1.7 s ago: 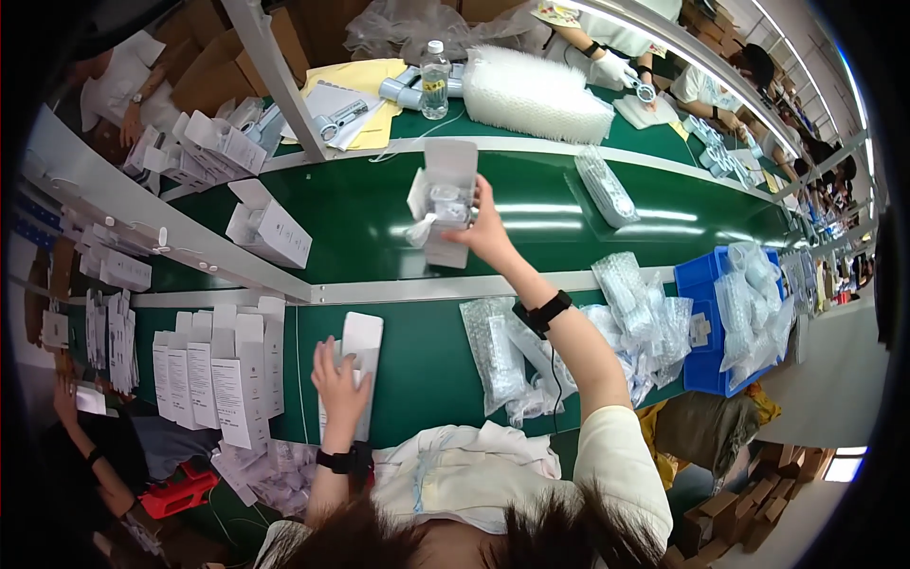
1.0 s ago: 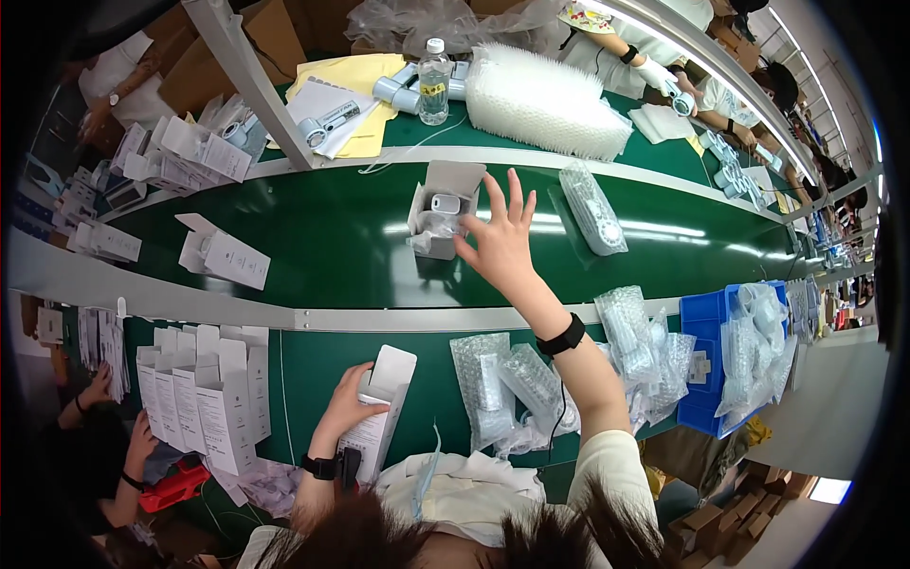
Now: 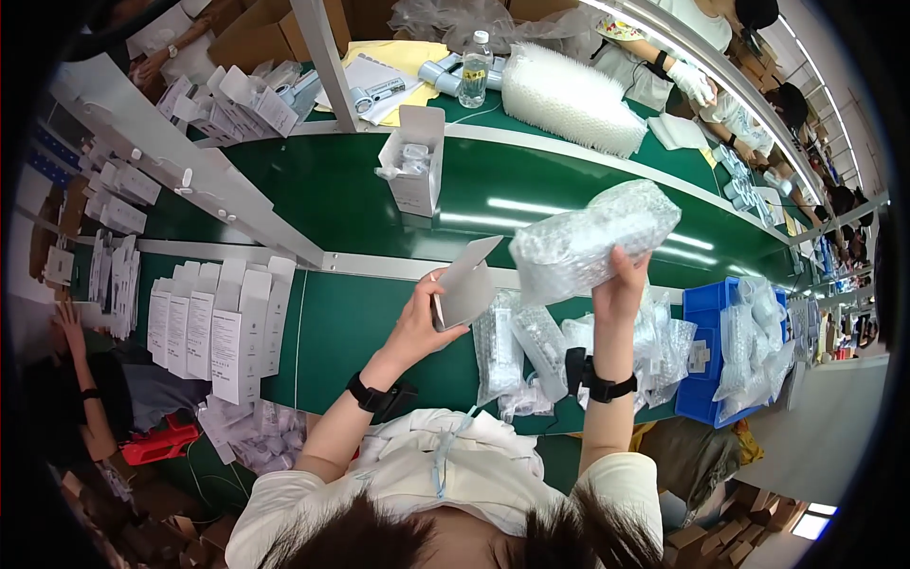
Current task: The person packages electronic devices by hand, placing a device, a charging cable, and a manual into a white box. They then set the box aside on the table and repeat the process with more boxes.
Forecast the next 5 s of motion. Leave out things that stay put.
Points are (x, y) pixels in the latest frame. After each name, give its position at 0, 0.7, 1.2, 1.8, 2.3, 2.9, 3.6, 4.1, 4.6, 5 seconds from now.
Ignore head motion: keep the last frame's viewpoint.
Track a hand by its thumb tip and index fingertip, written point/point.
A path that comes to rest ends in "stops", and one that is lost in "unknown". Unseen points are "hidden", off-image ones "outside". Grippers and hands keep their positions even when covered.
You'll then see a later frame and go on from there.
white product box: (464, 289) (408, 348) (409, 355) (379, 352) (394, 322) (488, 238) stops
white product box: (233, 349) (233, 349) (233, 349) (233, 349) (235, 330) (397, 336) (437, 321) (446, 333) (430, 324) (406, 332)
bubble-wrapped device: (593, 242) (399, 337) (404, 334) (395, 320) (388, 309) hidden hidden hidden hidden hidden
bubble-wrapped device: (631, 307) (631, 307) (631, 307) (631, 307) (631, 307) (631, 307) (647, 302) (524, 328) (447, 324) (413, 346)
bagged charging cable: hidden hidden (633, 366) (387, 338) (384, 312) hidden hidden hidden hidden hidden
left hand: (462, 331)/(443, 289) (396, 364)/(363, 319) (393, 347)/(385, 333) (378, 320)/(373, 314) (251, 341)/(220, 302) (392, 354)/(377, 304) (413, 339)/(405, 281) (442, 342)/(411, 304) (421, 330)/(391, 297) (391, 356)/(366, 320)
right hand: (604, 249)/(627, 210) (568, 331)/(573, 319) (628, 370)/(633, 363) (407, 361)/(392, 349) (397, 342)/(408, 258) (518, 202)/(561, 160) (649, 273)/(681, 253) (504, 297)/(538, 288) (407, 317)/(421, 297) (433, 372)/(430, 348)

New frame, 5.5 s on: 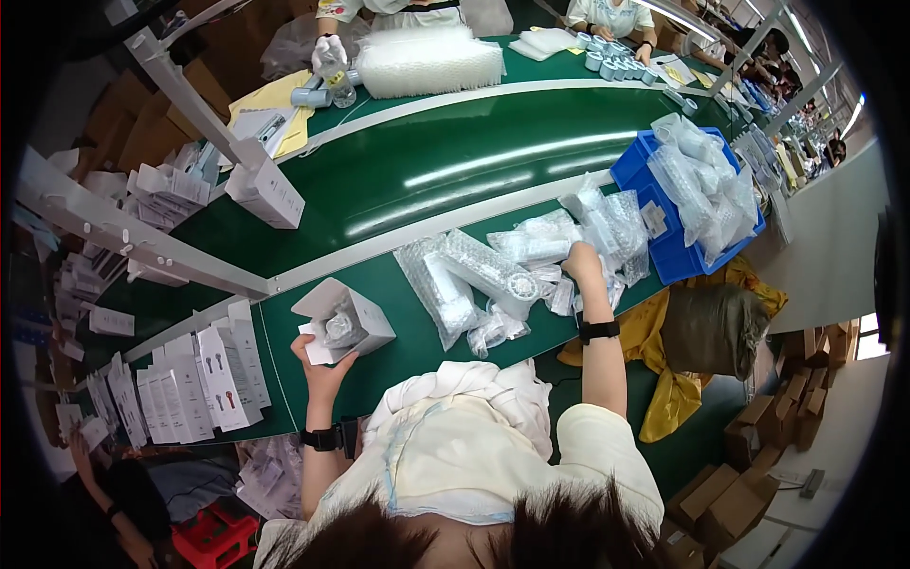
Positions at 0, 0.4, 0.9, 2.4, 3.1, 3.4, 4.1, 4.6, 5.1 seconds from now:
white product box: (344, 321) (349, 319) (356, 309) (296, 185) stops
white product box: (223, 378) (223, 378) (223, 378) (348, 337) (381, 275) (386, 272) (379, 294) (360, 320) (362, 309)
bubble-wrapped device: (340, 326) (338, 328) hidden (352, 135) stops
bubble-wrapped device: (535, 239) (535, 239) (535, 239) (535, 239) (550, 221) (518, 198) (394, 242) (364, 317) (354, 306)
bagged charging cable: (572, 265) (562, 261) (329, 339) (377, 143) hidden hidden hidden hidden hidden
bagged charging cable: hidden hidden hidden hidden (507, 217) (507, 217) (507, 217) (509, 224) (531, 229)
left hand: (354, 355)/(309, 335) (359, 351)/(310, 327) (330, 328)/(321, 326) (369, 349)/(343, 301) (394, 313)/(363, 280) (396, 314)/(365, 280) (400, 316)/(358, 288) (382, 354)/(330, 322) (363, 335)/(351, 327)
right hand: (560, 261)/(567, 257) (554, 262)/(561, 258) (356, 348)/(354, 343) (509, 186)/(509, 164) (562, 213)/(589, 201) (544, 196)/(582, 172) (414, 258)/(440, 199) (508, 229)/(507, 201) (532, 232)/(532, 211)

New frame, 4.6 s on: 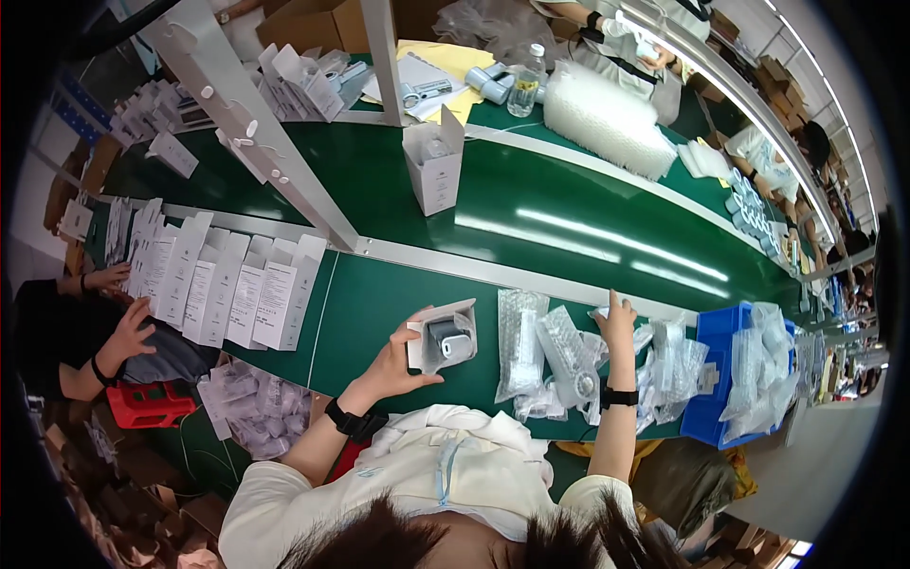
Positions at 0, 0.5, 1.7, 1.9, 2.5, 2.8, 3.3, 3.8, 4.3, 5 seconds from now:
white product box: (442, 339) (440, 321) (465, 278) (548, 198) (342, 185) stops
white product box: (279, 302) (279, 302) (282, 311) (358, 335) (401, 337) (477, 328) (453, 342) (465, 353) (459, 369) (411, 372)
bubble-wrapped device: (451, 341) (458, 337) (455, 272) (527, 187) (513, 186) (513, 186) hidden hidden hidden hidden
bubble-wrapped device: (567, 356) (567, 356) (567, 356) (567, 356) (556, 346) (587, 350) (494, 310) (486, 335) (466, 356) (447, 338)
bagged charging cable: (601, 316) (611, 327) (462, 285) (528, 196) (523, 204) (523, 204) (523, 204) (523, 204) (523, 204) hidden
bagged charging cable: (597, 348) (597, 348) (597, 348) (597, 348) (597, 348) (597, 348) (597, 348) (597, 348) (588, 350) (406, 383)
left hand: (441, 377)/(416, 328) (444, 360)/(437, 348) (298, 323)/(283, 280) (351, 361)/(334, 312) (396, 336)/(376, 291) (463, 348)/(463, 300) (458, 345)/(427, 308) (464, 370)/(434, 333) (440, 359)/(464, 349) (421, 332)/(417, 328)
right hand: (596, 317)/(609, 294) (610, 329)/(620, 311) (454, 308)/(467, 263) (509, 221)/(533, 184) (545, 358)/(557, 321) (586, 347)/(606, 309) (497, 321)/(514, 287) (547, 341)/(541, 316) (588, 355)/(594, 336) (441, 371)/(431, 360)

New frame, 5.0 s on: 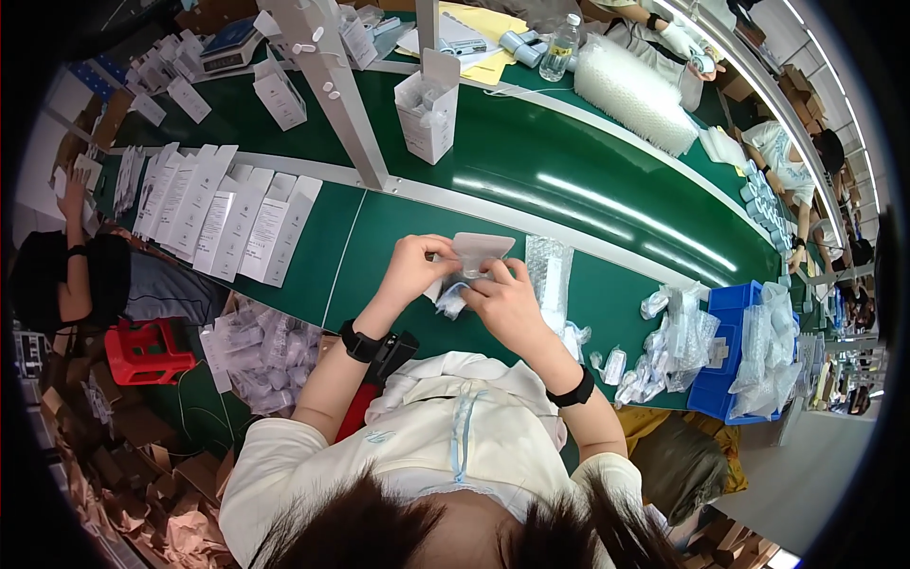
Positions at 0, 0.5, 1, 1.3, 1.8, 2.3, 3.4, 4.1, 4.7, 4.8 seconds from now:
white product box: (469, 275) (477, 246) (580, 125) (424, 84) stops
white product box: (269, 235) (264, 240) (413, 300) (414, 301) (506, 244) (481, 261) (484, 255) (485, 251) (490, 237) (537, 187)
bubble-wrapped device: (497, 257) (481, 243) hidden hidden hidden hidden hidden hidden hidden hidden
bubble-wrapped device: (549, 282) (549, 282) (549, 282) (546, 289) (623, 258) (532, 233) (489, 259) (491, 247) (493, 239) (541, 185)
bagged charging cable: (452, 299) (482, 245) (592, 101) (577, 104) (577, 104) (577, 104) (577, 104) (577, 104) hidden hidden
bagged charging cable: (573, 340) (573, 340) (573, 340) (573, 340) (573, 340) (573, 340) (501, 289) (463, 273) (490, 245) (536, 190)
left hand: (455, 266)/(451, 263) (281, 261)/(276, 218) (409, 319)/(402, 262) (419, 293)/(410, 246) (500, 268)/(503, 224) (504, 282)/(475, 251) (474, 246)/(468, 239) (473, 242)/(467, 234) (248, 235)/(243, 189) (233, 236)/(228, 192)
right hand: (473, 307)/(465, 293) (477, 284)/(492, 237) (575, 159)/(599, 129) (542, 290)/(564, 256) (633, 256)/(644, 237) (541, 257)/(558, 227) (531, 282)/(527, 267) (459, 292)/(460, 275) (485, 265)/(540, 205) (529, 203)/(593, 162)

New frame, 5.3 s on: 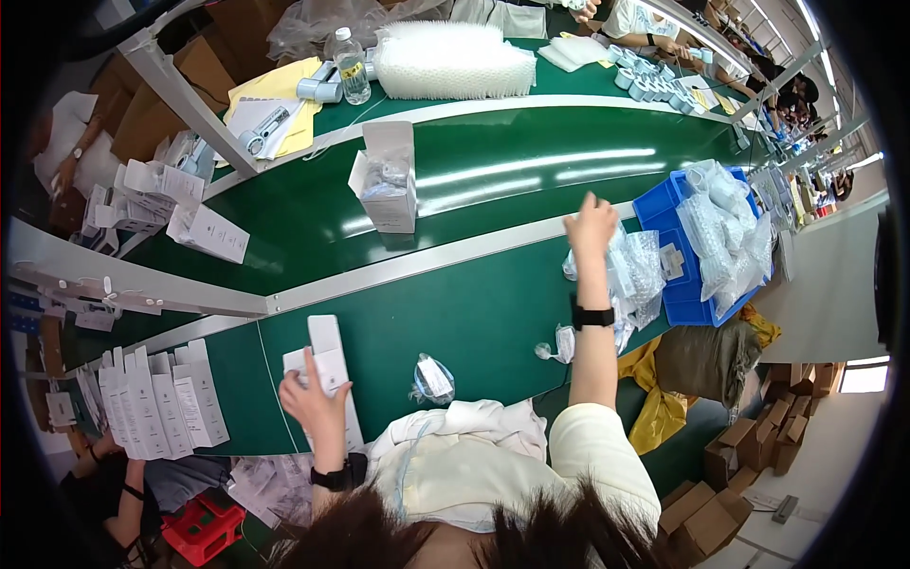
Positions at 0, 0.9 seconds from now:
white product box: (326, 381) (354, 313)
bubble-wrapped device: (623, 263) (415, 285)
left hand: (339, 391)/(303, 350) (385, 332)/(349, 284)
right hand: (568, 220)/(588, 198) (442, 295)/(434, 252)

